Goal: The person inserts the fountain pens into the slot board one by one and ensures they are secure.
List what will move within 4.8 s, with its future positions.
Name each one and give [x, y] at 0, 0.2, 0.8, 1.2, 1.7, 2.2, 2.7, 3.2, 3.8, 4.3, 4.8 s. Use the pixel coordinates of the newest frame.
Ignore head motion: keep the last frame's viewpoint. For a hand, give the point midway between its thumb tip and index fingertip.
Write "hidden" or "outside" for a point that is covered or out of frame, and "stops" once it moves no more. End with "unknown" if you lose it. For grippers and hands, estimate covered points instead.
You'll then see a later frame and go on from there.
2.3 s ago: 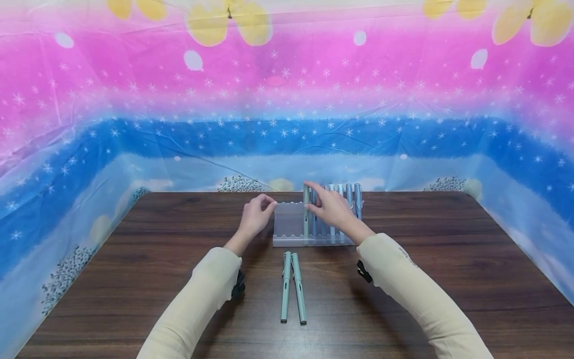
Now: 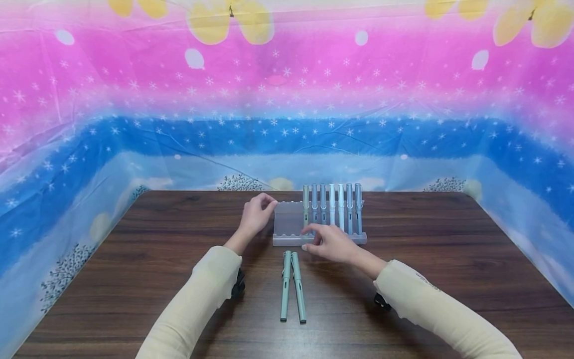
green fountain pen: [299, 287] [299, 287] [299, 287] [298, 288] [317, 285] [316, 280] [313, 265] [312, 243] [306, 222] [302, 211] [303, 207]
right hand: [296, 238] [295, 243] [286, 254] [285, 257] [293, 258] [293, 251] [293, 234] [297, 216] [296, 196] [293, 189] [296, 183]

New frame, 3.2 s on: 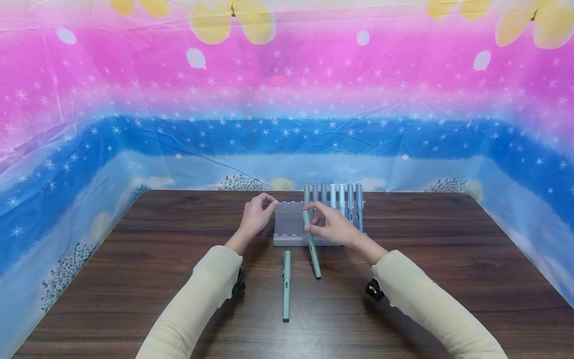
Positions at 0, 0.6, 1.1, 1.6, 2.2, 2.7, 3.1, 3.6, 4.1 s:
green fountain pen: [312, 243] [307, 222] [303, 212] [304, 207] [300, 212] stops
right hand: [297, 216] [296, 196] [294, 189] [296, 183] [293, 190] stops

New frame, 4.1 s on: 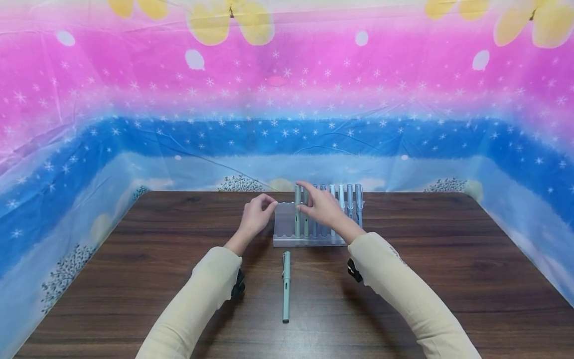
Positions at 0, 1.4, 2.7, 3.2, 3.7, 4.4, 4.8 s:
green fountain pen: [286, 287] [286, 287] [286, 287] [291, 288] [301, 292] [308, 283] [304, 268]
right hand: [291, 193] [295, 212] [280, 249] [279, 258] [282, 263] [285, 253] [285, 237]

